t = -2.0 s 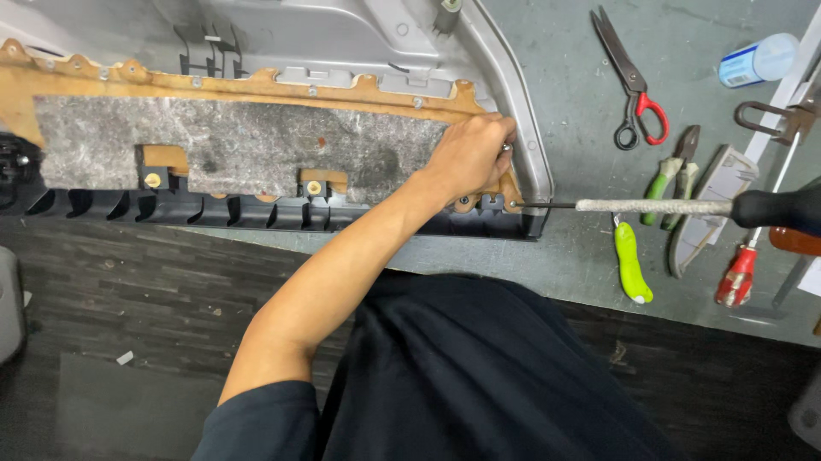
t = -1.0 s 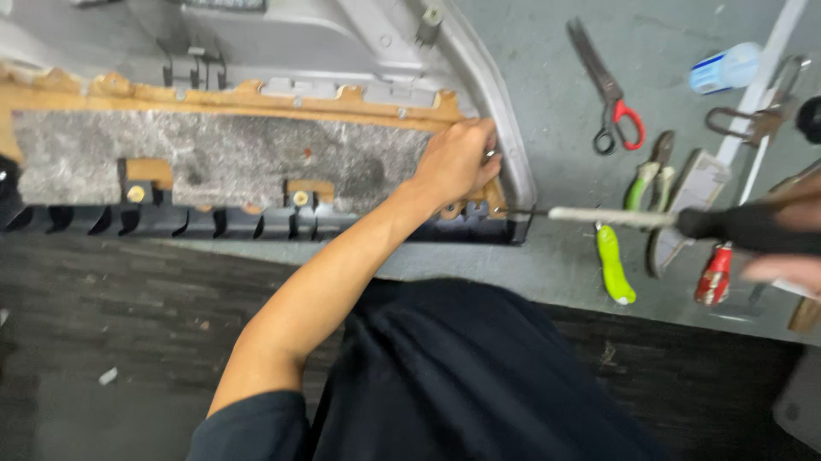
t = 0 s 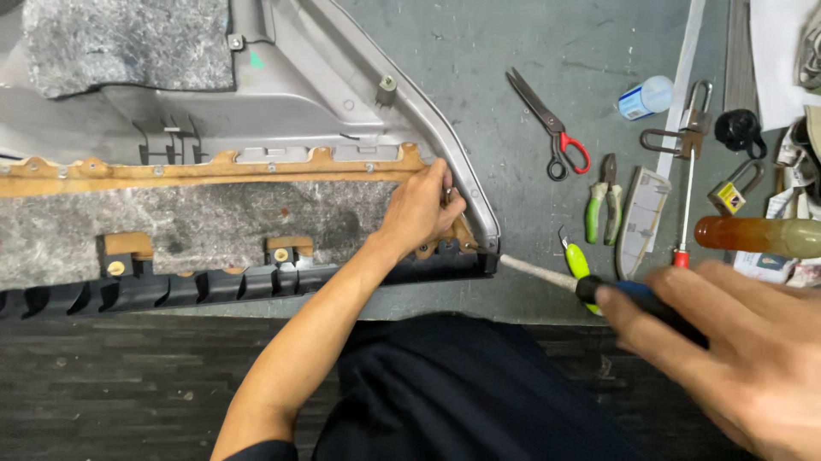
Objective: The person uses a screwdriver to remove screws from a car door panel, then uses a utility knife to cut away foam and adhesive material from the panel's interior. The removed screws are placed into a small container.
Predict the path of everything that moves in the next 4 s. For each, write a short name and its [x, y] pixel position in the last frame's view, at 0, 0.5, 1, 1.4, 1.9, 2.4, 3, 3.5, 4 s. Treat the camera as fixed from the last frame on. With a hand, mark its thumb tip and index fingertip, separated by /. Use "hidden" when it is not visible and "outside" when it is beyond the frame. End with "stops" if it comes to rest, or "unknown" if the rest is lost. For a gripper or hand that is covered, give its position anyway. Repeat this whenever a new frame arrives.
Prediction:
long screwdriver with black and blue handle: [571, 283] [582, 276] [593, 279] [605, 272] [603, 265] [603, 264] [591, 268] [618, 243] [755, 203]
handful of screws: [448, 196] [444, 211] [454, 240] hidden hidden hidden hidden hidden hidden
left hand: [459, 201]/[445, 185] [461, 209]/[462, 205] [466, 246]/[468, 224] [470, 249]/[471, 231] [468, 245]/[469, 230] [467, 245]/[470, 231] [467, 244]/[472, 232] [468, 246]/[473, 231] [474, 239]/[462, 225]
right hand: [647, 355]/[605, 285] [637, 326]/[616, 258] [646, 314]/[625, 254] [649, 318]/[622, 246] [658, 316]/[648, 229] [664, 306]/[638, 242] [678, 331]/[649, 234] [680, 308]/[654, 240] [737, 296]/[745, 266]

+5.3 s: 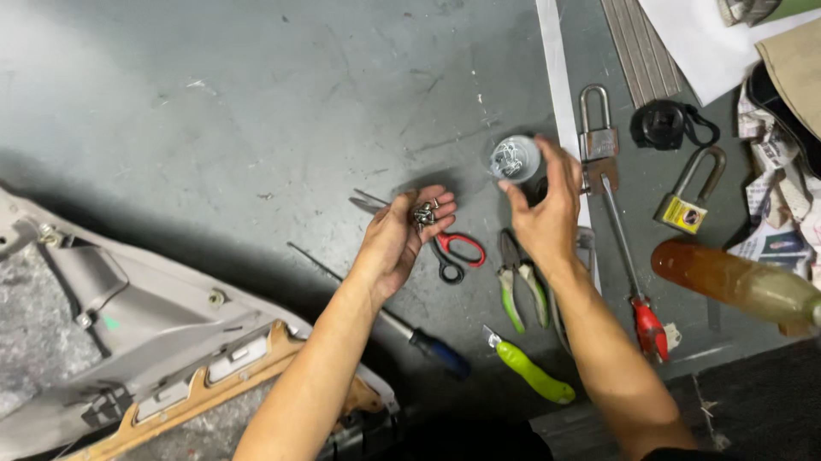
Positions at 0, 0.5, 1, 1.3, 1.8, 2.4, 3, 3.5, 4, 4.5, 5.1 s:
grey car door panel: [141, 359] [141, 359] [141, 359] [141, 359] [141, 359] [141, 359] [141, 359] [141, 359] [141, 359] [146, 381] [159, 371]
small clear plastic container: [514, 160] [505, 167] [499, 177] [494, 180] [499, 184] [497, 176] [497, 176] [497, 176] [497, 176] hidden hidden
handful of screws: [425, 213] [450, 201] [451, 204] [462, 193] [496, 184] [493, 183] [493, 183] hidden hidden hidden hidden
left hand: [408, 193]/[441, 192] [422, 177]/[461, 176] [422, 180]/[460, 178] [449, 175]/[463, 163] [460, 180]/[466, 158] [324, 300]/[339, 281] [296, 375]/[307, 351] outside outside [100, 448]/[95, 432] [112, 407]/[132, 397]
right hand: [505, 189]/[544, 144] [502, 193]/[527, 157] [493, 200]/[520, 164] [490, 204]/[517, 165] [488, 209]/[516, 165] [556, 219]/[564, 213] [507, 197]/[510, 187] [454, 289]/[453, 278] [356, 347]/[351, 340] [192, 413]/[184, 386] [197, 408]/[193, 365]

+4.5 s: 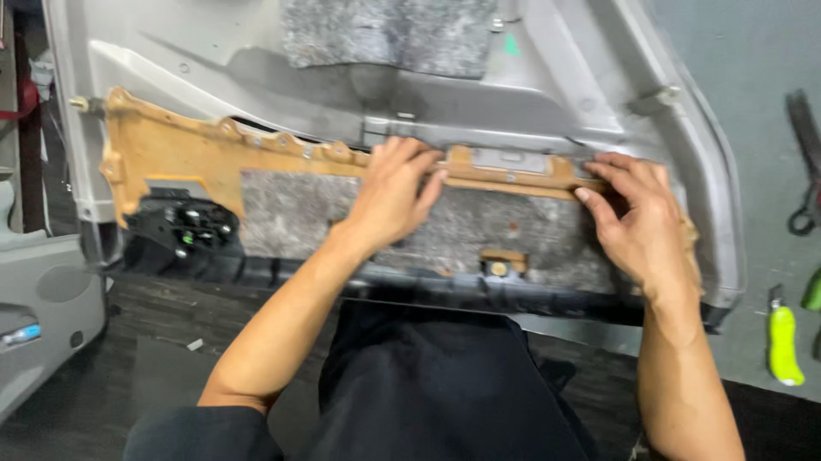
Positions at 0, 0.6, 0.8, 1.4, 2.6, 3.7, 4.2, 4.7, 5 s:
grey car door panel: [404, 141] [403, 141] [398, 137] [400, 137] [397, 127] [415, 158] [411, 155] [409, 164] [409, 164]
long grey felt pad: [436, 233] [436, 233] [436, 233] [436, 233] [436, 233] [436, 233] [436, 233] [436, 233] [429, 213]
left hand: [442, 171]/[440, 152] [446, 139]/[451, 143] [441, 132]/[449, 136] [451, 130]/[455, 127] [413, 136]/[437, 109] [274, 282]/[289, 266] [341, 277]/[326, 258] [350, 311]/[341, 302] [393, 280]/[393, 256]
right hand: [579, 193]/[588, 163] [552, 193]/[551, 150] [553, 194]/[552, 147] [556, 192]/[558, 146] [554, 194]/[562, 140] [703, 224]/[709, 213] [708, 223]/[724, 204] [526, 280]/[540, 249] [459, 284]/[453, 258]

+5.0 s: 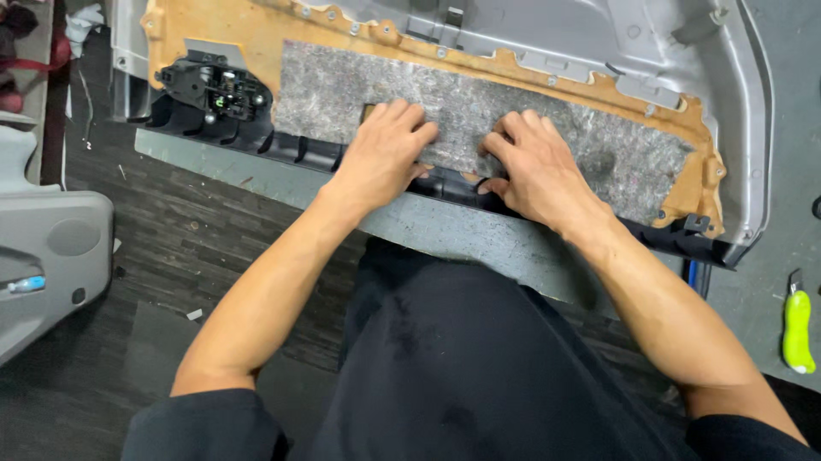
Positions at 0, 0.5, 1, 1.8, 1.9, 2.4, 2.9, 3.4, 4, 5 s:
long grey felt pad: [464, 122] [462, 120] [466, 119] [469, 117] [471, 117] [474, 105] [472, 105] [471, 111] [473, 108] [466, 119]
left hand: [424, 170]/[431, 136] [424, 167]/[428, 145] [426, 173]/[430, 146] [433, 158]/[434, 143] [442, 169]/[442, 144] [462, 172]/[464, 149] [463, 159]/[462, 148] [463, 163]/[463, 148] [463, 158]/[463, 145] [433, 159]/[434, 146]
right hand: [489, 183]/[489, 153] [487, 185]/[488, 153] [498, 171]/[495, 159] [501, 168]/[495, 154] [502, 167]/[496, 154] [502, 162]/[496, 154] [480, 183]/[497, 156] [489, 168]/[493, 151] [485, 163]/[493, 149] [468, 170]/[483, 144]

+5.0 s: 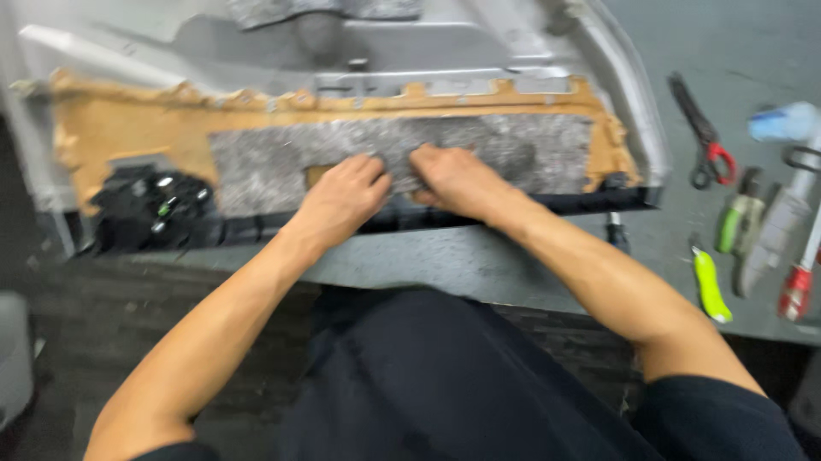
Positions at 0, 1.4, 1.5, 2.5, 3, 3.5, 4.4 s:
left hand: [382, 200]/[380, 190] [372, 198]/[369, 187] [370, 196]/[368, 188] [280, 209]/[237, 189] [355, 196]/[340, 168] [526, 205]/[543, 170] [535, 193]/[535, 181]
right hand: [417, 199]/[422, 174] [403, 187]/[402, 174] [401, 187]/[402, 174] [485, 163]/[484, 152] [614, 182]/[617, 178] [603, 184]/[604, 174] [578, 199]/[576, 170]

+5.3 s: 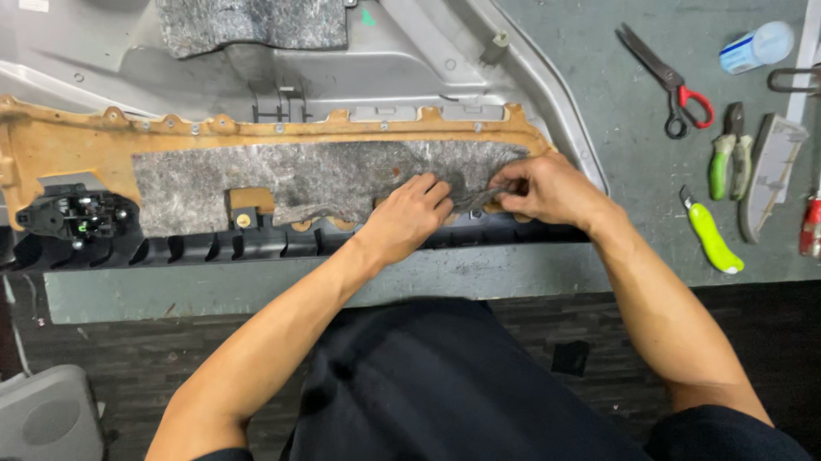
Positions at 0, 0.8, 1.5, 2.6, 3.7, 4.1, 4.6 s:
grey car door panel: [301, 113] [301, 113] [301, 113] [301, 113] [301, 113] [299, 110] [287, 98]
lime green utility knife: [712, 236] [712, 236] [712, 236] [712, 236] [710, 178] [598, 110] [574, 152]
long grey felt pad: [333, 181] [327, 181] [327, 172] [324, 177] [307, 173] stops
left hand: [434, 216]/[442, 205] [433, 216]/[438, 196] [435, 181]/[434, 166] [449, 173]/[450, 149] [420, 241]/[383, 235] [365, 245]/[318, 269] [316, 204]/[265, 225]
right hand: [501, 200]/[495, 182] [504, 188]/[496, 176] [509, 182]/[500, 174] [712, 137]/[706, 135] [685, 191]/[696, 170] [564, 126]/[572, 97] [535, 160]/[545, 145]

